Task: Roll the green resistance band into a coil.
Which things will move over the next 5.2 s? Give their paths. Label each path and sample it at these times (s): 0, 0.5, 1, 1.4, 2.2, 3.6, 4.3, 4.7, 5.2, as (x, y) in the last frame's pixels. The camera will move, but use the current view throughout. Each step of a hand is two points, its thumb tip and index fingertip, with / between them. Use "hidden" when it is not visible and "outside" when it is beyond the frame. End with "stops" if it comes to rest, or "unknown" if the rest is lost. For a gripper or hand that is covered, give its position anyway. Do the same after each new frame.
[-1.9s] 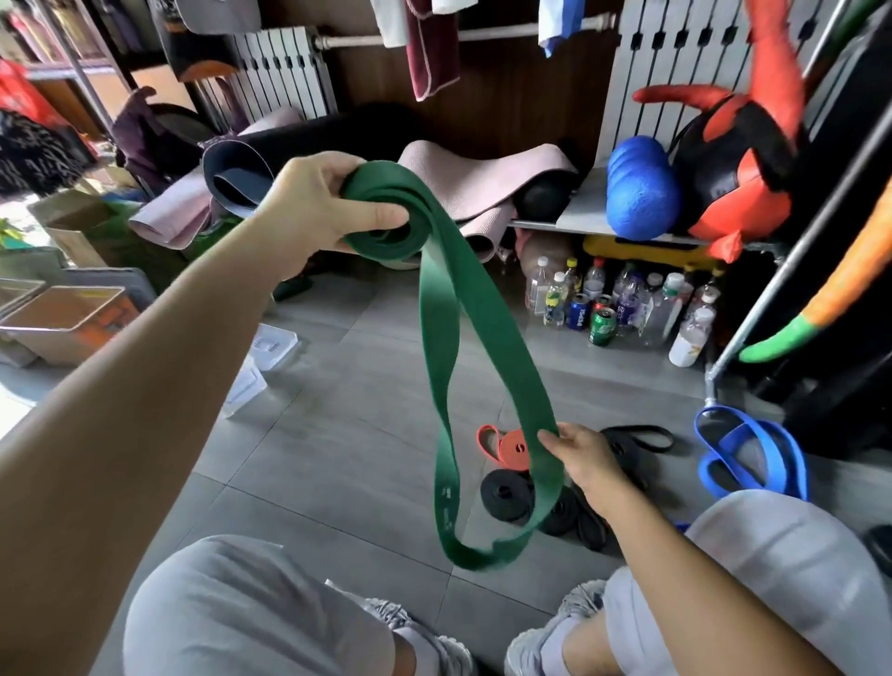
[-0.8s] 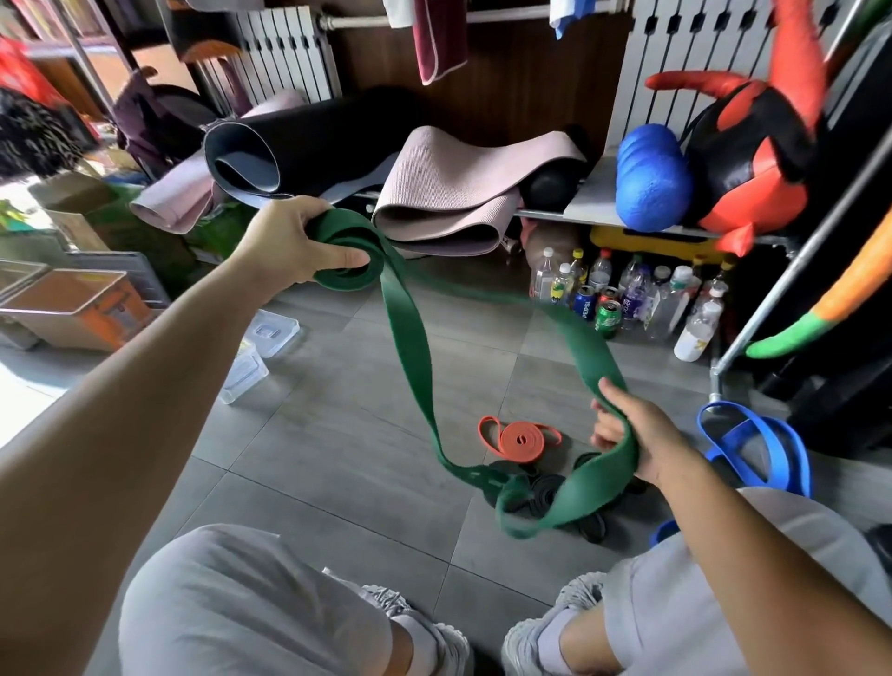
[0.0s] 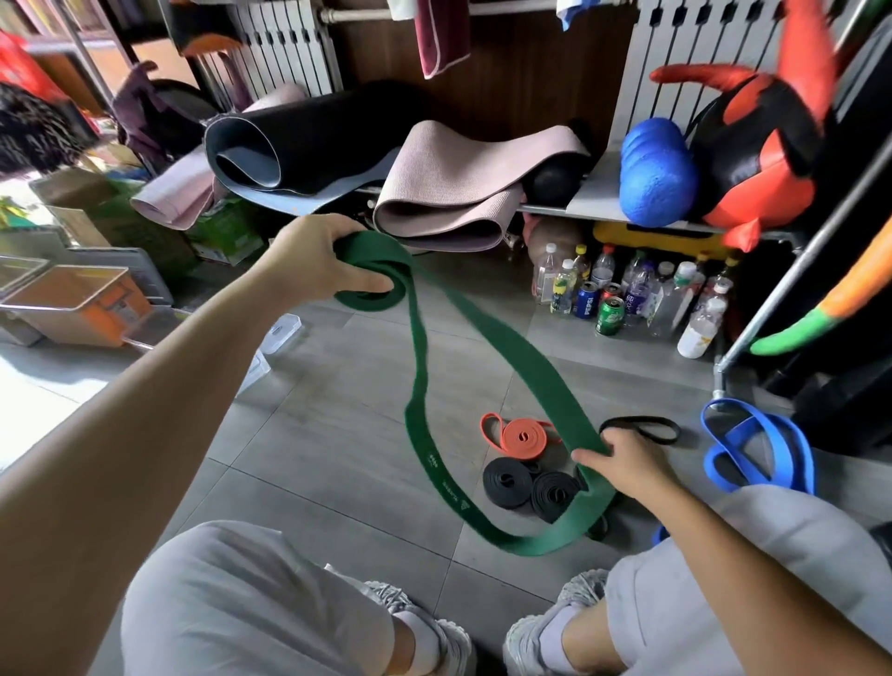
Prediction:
green resistance band: (410, 286) (471, 311) (479, 326) (494, 327) (489, 346) (494, 374) (497, 404) (492, 389) (497, 401)
left hand: (390, 285)/(379, 249) (467, 333)/(470, 291) (468, 361)/(466, 316) (500, 364)/(495, 309) (488, 381)/(494, 324) (492, 403)/(484, 336) (499, 433)/(493, 390) (486, 424)/(486, 363) (498, 407)/(494, 361)
right hand: (571, 450)/(606, 464) (493, 427)/(513, 370) (492, 363)/(489, 314) (510, 389)/(505, 322) (493, 390)/(498, 321) (503, 436)/(505, 376) (494, 439)/(497, 389) (510, 443)/(510, 383) (522, 434)/(513, 394)

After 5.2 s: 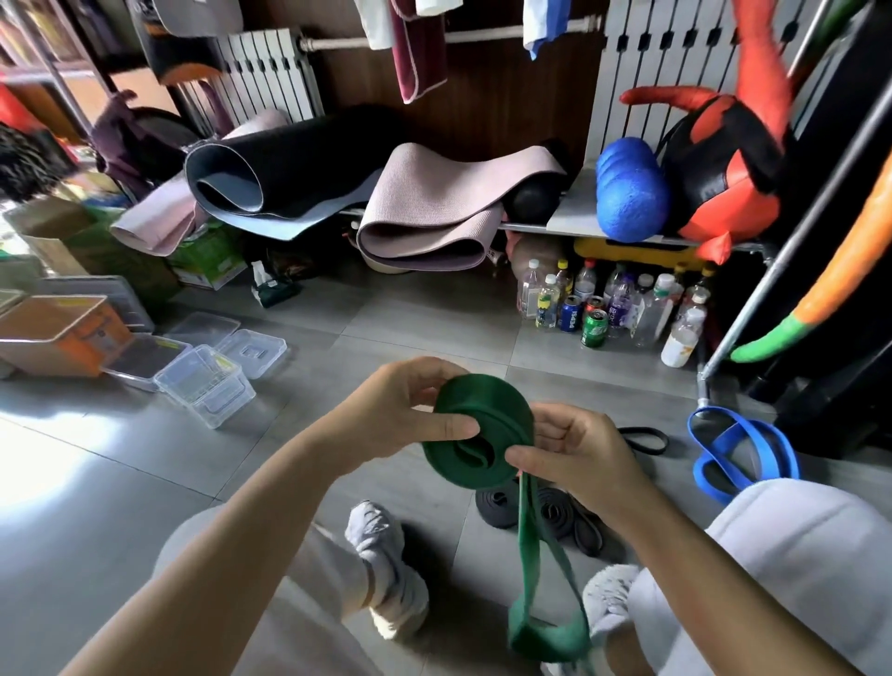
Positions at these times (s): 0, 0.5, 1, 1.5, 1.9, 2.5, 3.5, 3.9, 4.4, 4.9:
green resistance band: (482, 429) (515, 422) (522, 379) (513, 320) (524, 361) (531, 373) (547, 392) (533, 353) (539, 396) (531, 365)
left hand: (483, 437)/(478, 388) (512, 421)/(507, 391) (523, 402)/(514, 368) (509, 326)/(505, 303) (525, 399)/(510, 324) (538, 392)/(523, 353) (546, 409)/(568, 353) (525, 360)/(521, 300) (535, 426)/(557, 337) (535, 372)/(532, 310)
right hand: (509, 462)/(498, 421) (534, 451)/(523, 409) (526, 395)/(519, 370) (548, 350)/(533, 313) (541, 384)/(538, 345) (540, 403)/(537, 353) (542, 410)/(541, 365) (564, 381)/(552, 331) (535, 411)/(538, 359) (556, 385)/(552, 342)

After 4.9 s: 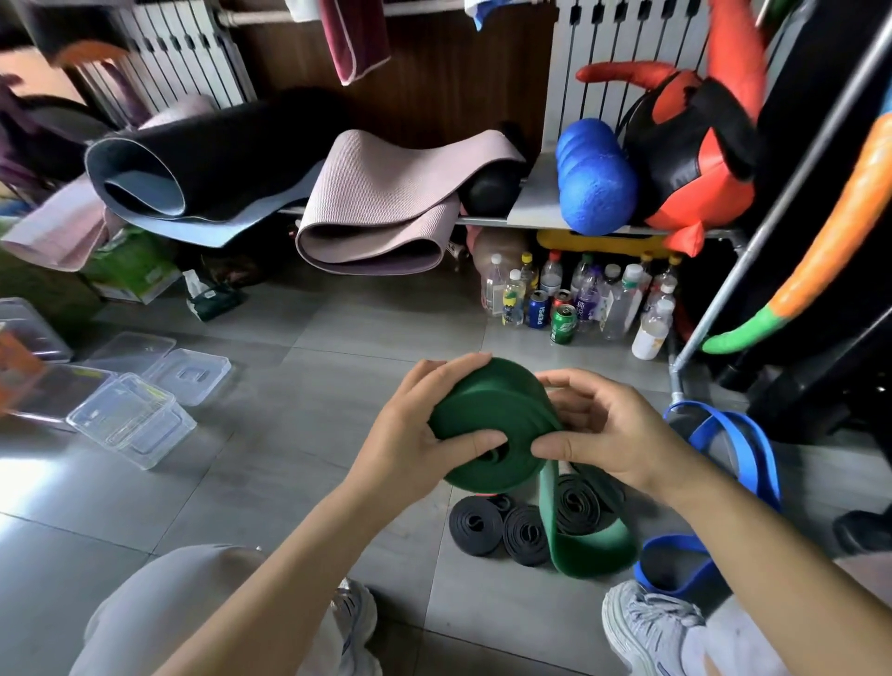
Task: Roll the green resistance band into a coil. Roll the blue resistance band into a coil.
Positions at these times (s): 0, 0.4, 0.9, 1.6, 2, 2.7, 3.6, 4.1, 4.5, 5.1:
green resistance band: (498, 424) (503, 416) (507, 454) (475, 383) (500, 421) (482, 420) (450, 368) (435, 467) (419, 484) (431, 471)
left hand: (503, 434)/(494, 353) (510, 420)/(490, 347) (516, 466)/(524, 390) (465, 369)/(435, 318) (487, 391)/(450, 384) (483, 413)/(463, 384) (454, 341)/(441, 344) (416, 469)/(413, 458) (402, 492)/(400, 480) (444, 483)/(407, 467)
right hand: (530, 455)/(522, 386) (528, 431)/(526, 372) (517, 450)/(534, 396) (520, 418)/(539, 379) (535, 409)/(542, 372) (550, 413)/(551, 391) (443, 368)/(486, 348) (435, 470)/(461, 467) (420, 485)/(442, 478) (440, 477)/(457, 477)

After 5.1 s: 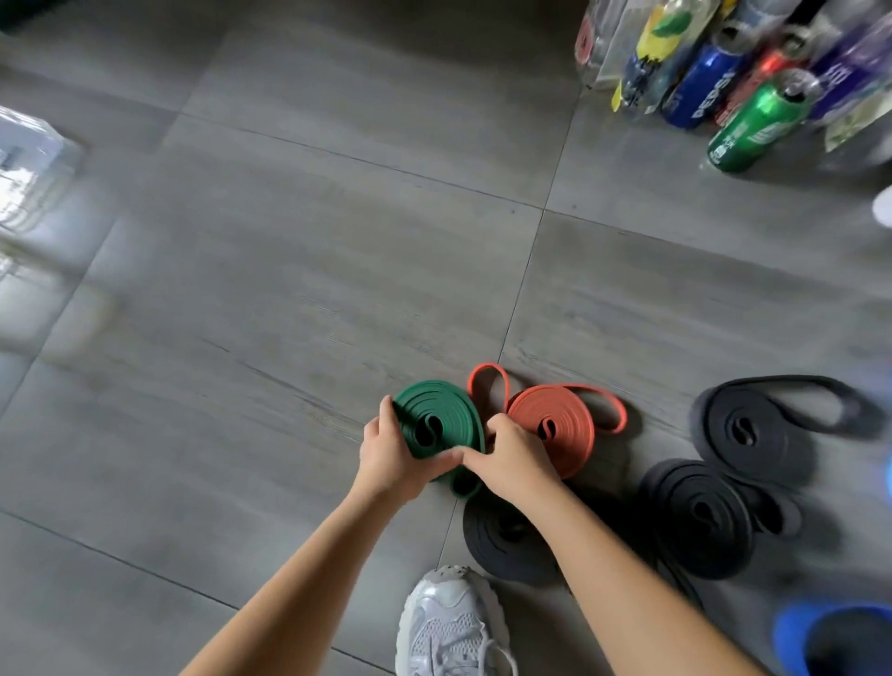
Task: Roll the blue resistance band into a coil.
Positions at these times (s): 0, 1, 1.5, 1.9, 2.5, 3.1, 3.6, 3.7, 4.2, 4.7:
blue resistance band: (836, 620) outside hidden hidden hidden hidden hidden hidden hidden hidden
left hand: (459, 451)/(393, 398) (766, 600)/(732, 505) unknown
right hand: (453, 442)/(485, 432) outside unknown

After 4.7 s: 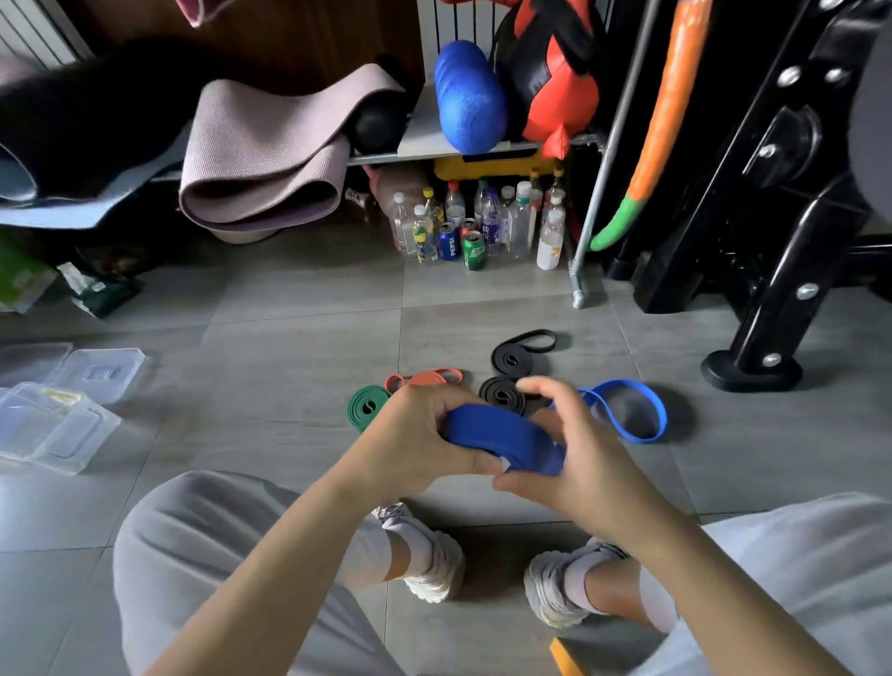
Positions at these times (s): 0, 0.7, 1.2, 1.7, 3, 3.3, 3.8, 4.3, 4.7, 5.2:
blue resistance band: (502, 436) (514, 455) (513, 418) (521, 438) (519, 441) (518, 406) (528, 427) (539, 380) (536, 415) (471, 202)
left hand: (510, 473)/(513, 426) (538, 500)/(522, 418) (506, 445)/(508, 390) (527, 477)/(527, 414) (530, 482)/(519, 433) (513, 429)/(502, 376) (531, 456)/(537, 396) (539, 411)/(525, 359) (539, 431)/(542, 382) (449, 203)/(448, 156)
right hand: (487, 484)/(513, 395) (506, 492)/(506, 458) (513, 456)/(510, 415) (511, 466)/(518, 436) (506, 475)/(512, 448) (510, 458)/(515, 409) (518, 455)/(519, 419) (552, 418)/(554, 376) (533, 439)/(532, 404) (527, 347)/(552, 358)

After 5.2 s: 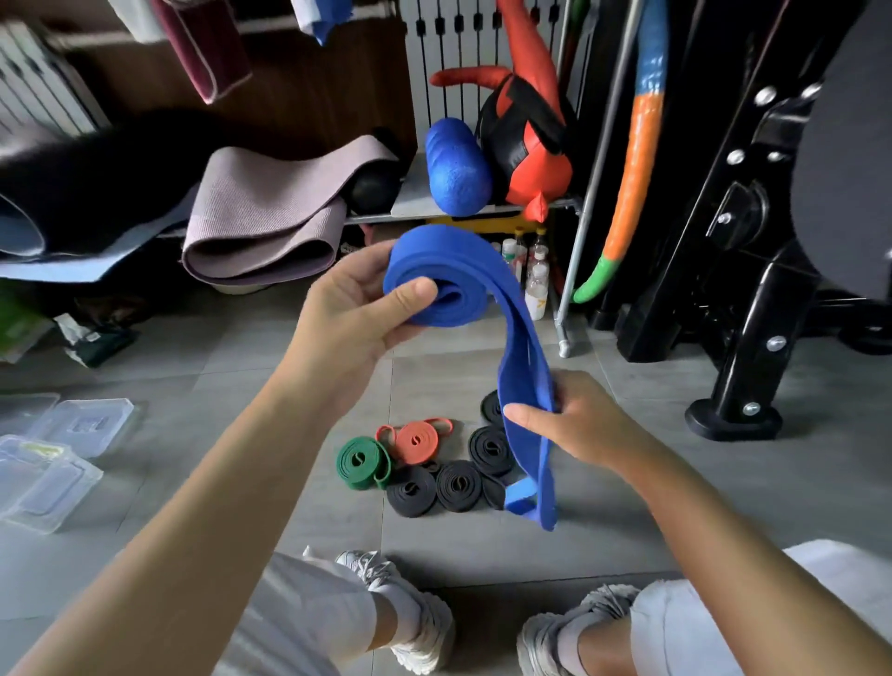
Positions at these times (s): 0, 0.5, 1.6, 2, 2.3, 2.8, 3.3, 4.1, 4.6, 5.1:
blue resistance band: (453, 282) (456, 358) (480, 429) (476, 390) (470, 382) (486, 415) (487, 433) (505, 372) (502, 428) (510, 367)
left hand: (431, 288)/(431, 249) (456, 368)/(460, 318) (472, 444)/(476, 389) (470, 404)/(468, 355) (470, 388)/(471, 360) (483, 422)/(485, 385) (492, 447)/(493, 413) (493, 384)/(497, 355) (495, 438)/(505, 389) (503, 379)/(490, 333)
right hand: (508, 407)/(531, 418) (470, 406)/(473, 357) (478, 452)/(473, 420) (482, 452)/(482, 405) (482, 433)/(482, 383) (494, 443)/(487, 405) (494, 455)/(485, 424) (522, 423)/(522, 380) (511, 452)/(503, 417) (540, 403)/(542, 359)

